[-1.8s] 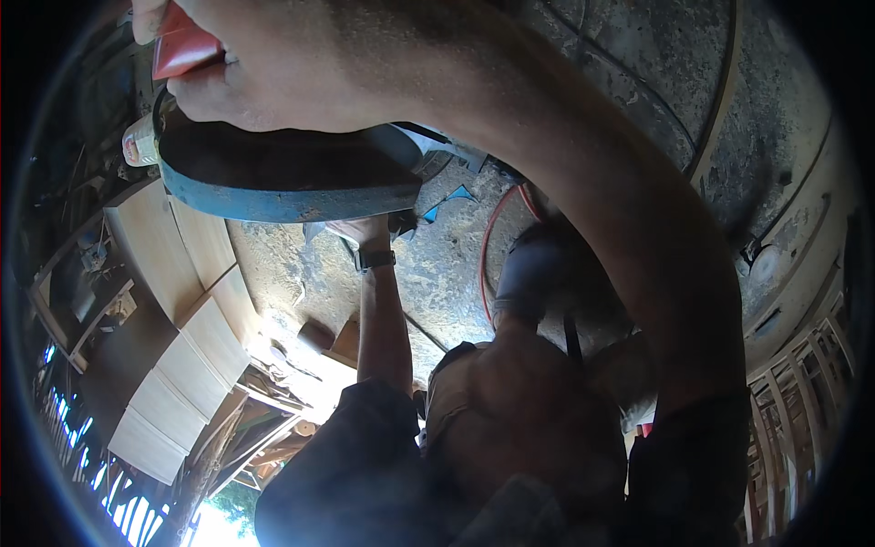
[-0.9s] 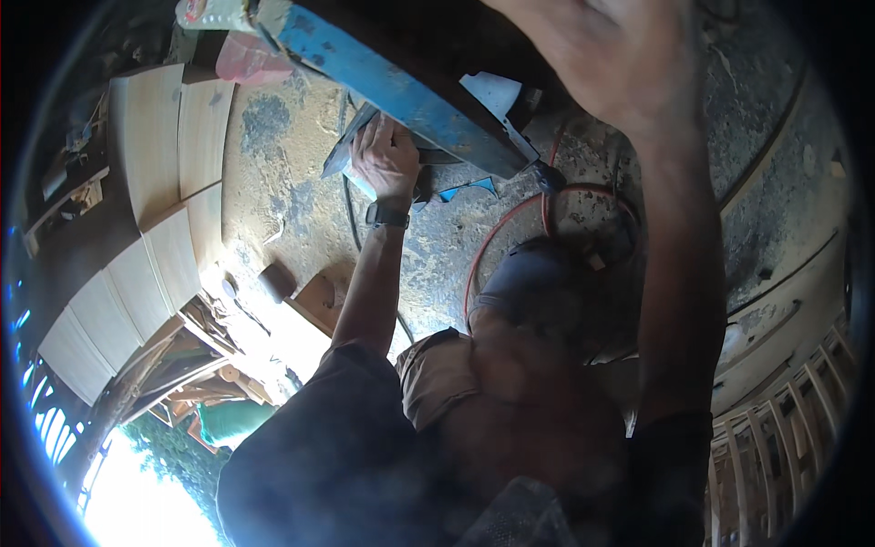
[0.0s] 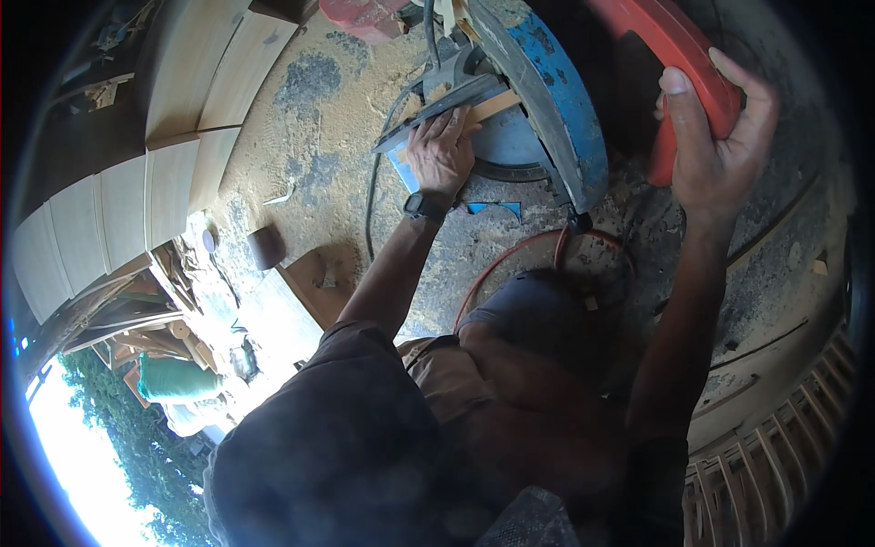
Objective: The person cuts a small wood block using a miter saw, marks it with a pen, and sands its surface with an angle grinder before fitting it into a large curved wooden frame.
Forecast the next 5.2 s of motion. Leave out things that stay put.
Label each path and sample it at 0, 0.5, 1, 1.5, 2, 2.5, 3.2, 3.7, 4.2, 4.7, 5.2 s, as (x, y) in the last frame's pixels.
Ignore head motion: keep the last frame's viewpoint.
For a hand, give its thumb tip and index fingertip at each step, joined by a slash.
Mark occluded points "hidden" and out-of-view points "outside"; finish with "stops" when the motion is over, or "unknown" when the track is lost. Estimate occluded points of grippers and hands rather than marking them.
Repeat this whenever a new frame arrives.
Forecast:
blue miter saw with red handle: (554, 96) (556, 98) (555, 97) (555, 99) (538, 64) (476, 14) outside stops
short wood strip: (489, 108) (492, 107) (493, 106) (492, 107) (486, 107) (496, 118) (485, 117) (497, 119) (653, 330) (659, 310) (651, 301)
small angle-cut wood block: hidden hidden hidden hidden hidden (527, 82) (527, 82) (572, 87) (676, 421) (554, 474) (558, 444)
left hand: (473, 126)/(466, 108) (474, 125)/(467, 108) (475, 125)/(466, 108) (474, 125)/(466, 109) (467, 126)/(459, 108) (478, 136)/(466, 118) (468, 138)/(456, 122) (476, 136)/(460, 117) (639, 316)/(648, 303) (622, 301)/(635, 292) (587, 271)/(597, 266)
right hand: (673, 76)/(713, 58) (668, 84)/(708, 62) (664, 91)/(708, 68) (665, 100)/(709, 76) outside unknown

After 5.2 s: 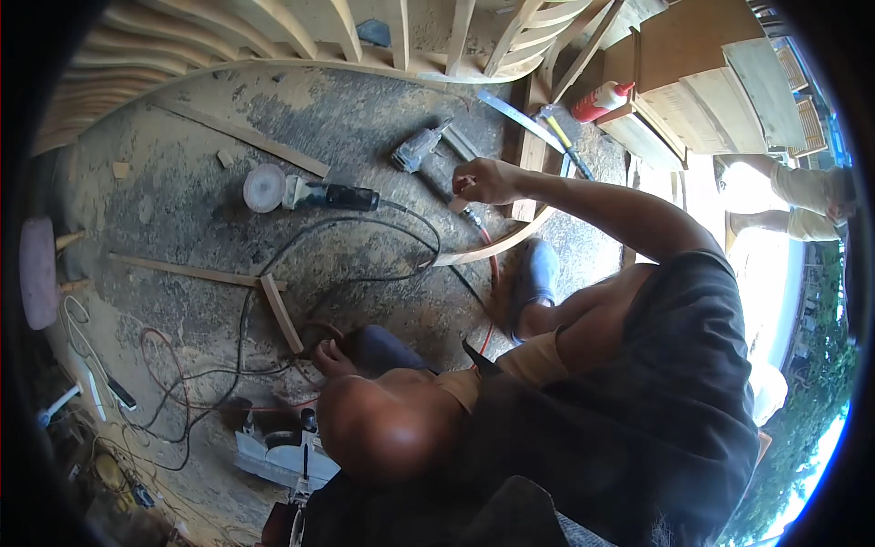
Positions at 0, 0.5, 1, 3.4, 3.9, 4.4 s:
small angle-cut wood block: (459, 202) (451, 191) hidden outside outside outside
left hand: (329, 343)/(319, 343) (318, 349)/(311, 351) (247, 153)/(240, 145) (531, 6)/outside (536, 8)/outside outside
right hand: (461, 193)/(462, 188) (447, 186)/(438, 187) (358, 198)/(337, 144) unknown

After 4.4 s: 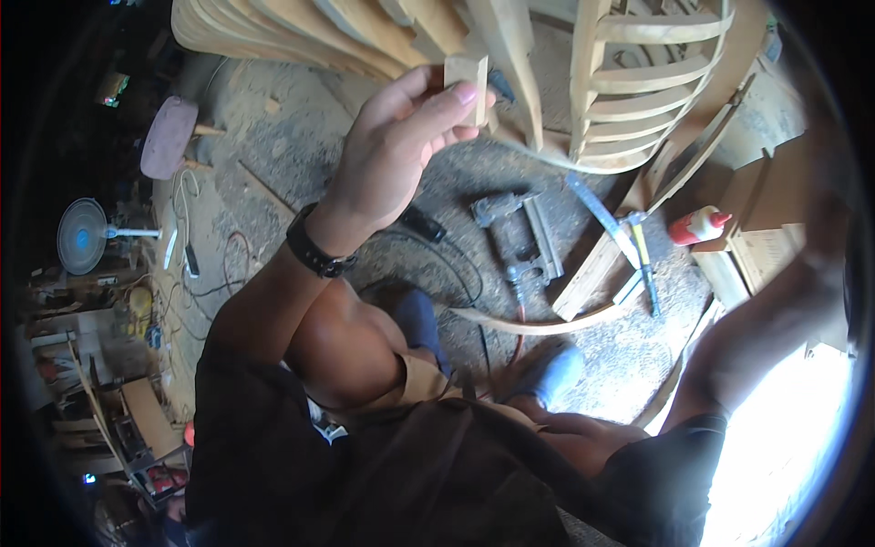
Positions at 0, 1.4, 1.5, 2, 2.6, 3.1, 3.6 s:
small angle-cut wood block: (465, 89) (469, 104) (470, 99) (469, 97) (472, 92) (468, 99) (457, 105)
small wood block: hidden (506, 124) (505, 119) (514, 119) (536, 93) (513, 105) (500, 114)
left hand: (466, 93)/(488, 83) (484, 113)/(510, 94) (480, 111)/(511, 95) (483, 119)/(503, 84) (493, 124)/(488, 80) (493, 126)/(485, 82) (484, 127)/(489, 87)

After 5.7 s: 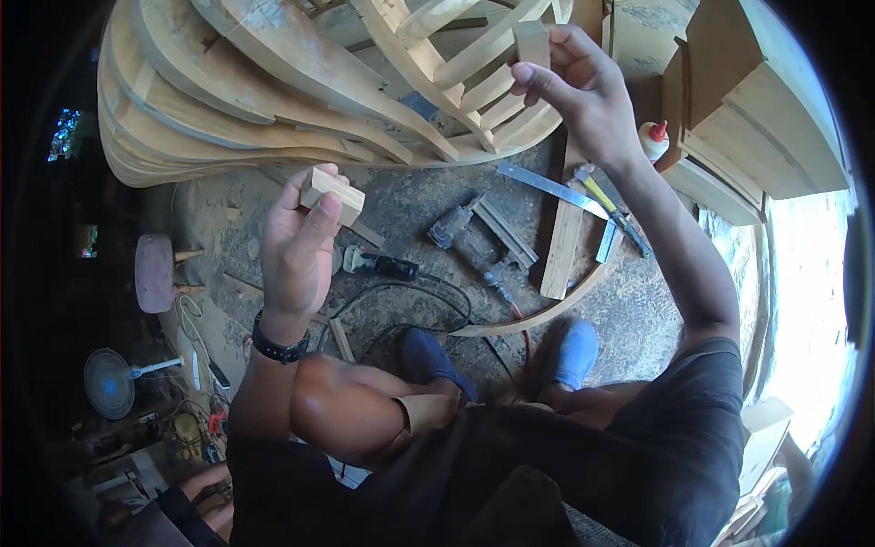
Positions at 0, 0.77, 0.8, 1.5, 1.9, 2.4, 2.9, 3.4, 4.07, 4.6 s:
small angle-cut wood block: (332, 197) (366, 176) (367, 176) (350, 174) (345, 178) (364, 176) (361, 187) (378, 190) (361, 195) (365, 191)
small wood block: (532, 45) (553, 121) (549, 120) (487, 122) (461, 138) (465, 141) (548, 124) (550, 123) (542, 119) (548, 125)
left hand: (326, 197)/(331, 163) (353, 176)/(358, 145) (353, 177)/(359, 147) (317, 165)/(369, 164) (310, 171)/(375, 165) (349, 183)/(377, 160) (352, 197)/(369, 170) (376, 201)/(382, 172) (375, 212)/(368, 183) (371, 208)/(368, 179)
right hand: (520, 70)/(516, 45) (549, 130)/(548, 125) (545, 131)/(543, 125) (483, 141)/(479, 129) (459, 164)/(454, 147) (464, 166)/(461, 152) (547, 128)/(545, 129) (545, 134)/(550, 117) (538, 130)/(544, 110) (541, 136)/(538, 121)

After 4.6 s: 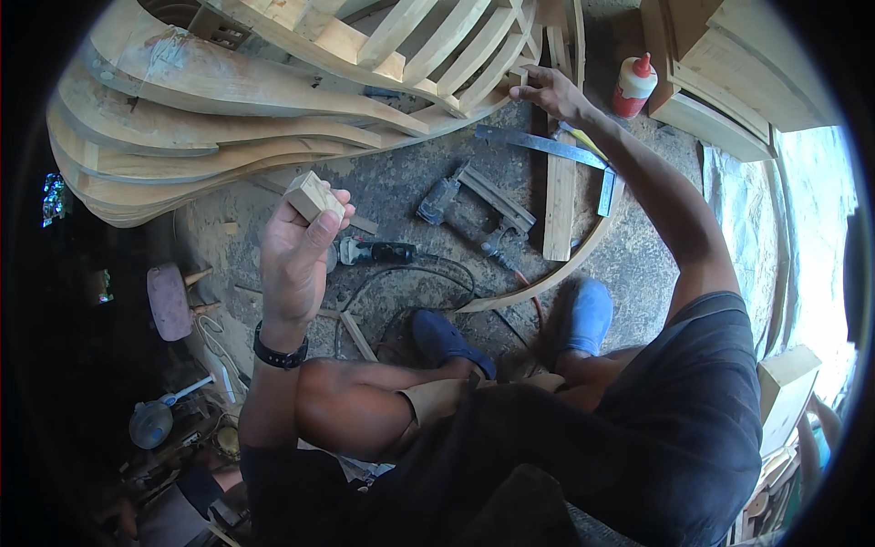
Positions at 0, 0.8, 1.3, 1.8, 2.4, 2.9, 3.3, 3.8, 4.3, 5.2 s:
small angle-cut wood block: (314, 200) (313, 200) (317, 199) (318, 201) (418, 219) (552, 214) stops
left hand: (326, 215)/(322, 183) (326, 216)/(322, 184) (332, 213)/(326, 182) (331, 217)/(325, 183) (431, 238)/(425, 210) (557, 222)/(545, 208) (526, 94)/(515, 72) (523, 84)/(517, 69) (522, 83)/(520, 78) (504, 68)/(498, 63)
right hand: (512, 91)/(507, 76) (518, 88)/(509, 73) (514, 85)/(506, 66) (514, 84)/(515, 64) (518, 81)/(513, 58) (508, 82)/(503, 57) (513, 84)/(505, 62) (520, 84)/(510, 65) (522, 84)/(508, 63) (517, 87)/(523, 84)

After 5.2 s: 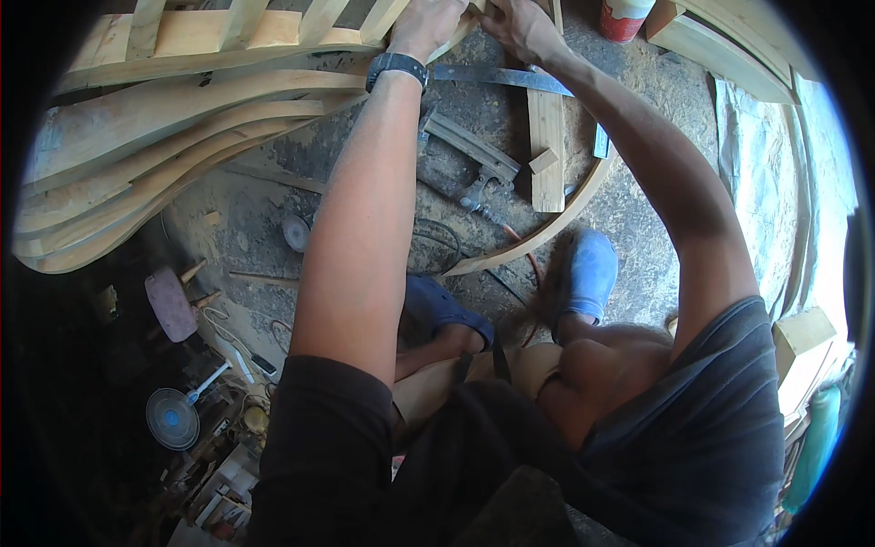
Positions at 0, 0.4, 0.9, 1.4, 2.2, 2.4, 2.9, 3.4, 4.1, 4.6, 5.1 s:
small wood block: (477, 8) hidden hidden hidden hidden (527, 82) (512, 54) (507, 78) (533, 169) (490, 9) (480, 1)
left hand: outside outside (478, 11)/(471, 5) (484, 16)/(485, 14) (472, 14)/(478, 11) (491, 12)/(473, 12) (494, 4)/outside outside outside outside (449, 12)/(451, 8)
right hand: (481, 17)/(489, 12) (486, 17)/(490, 6) (483, 13)/(485, 1) (493, 21)/outside (506, 33)/(512, 21) (534, 110)/(523, 83) (508, 65)/(516, 46) (530, 89)/(527, 71) (543, 158)/(530, 155) (493, 29)/(493, 6) (492, 20)/(495, 2)

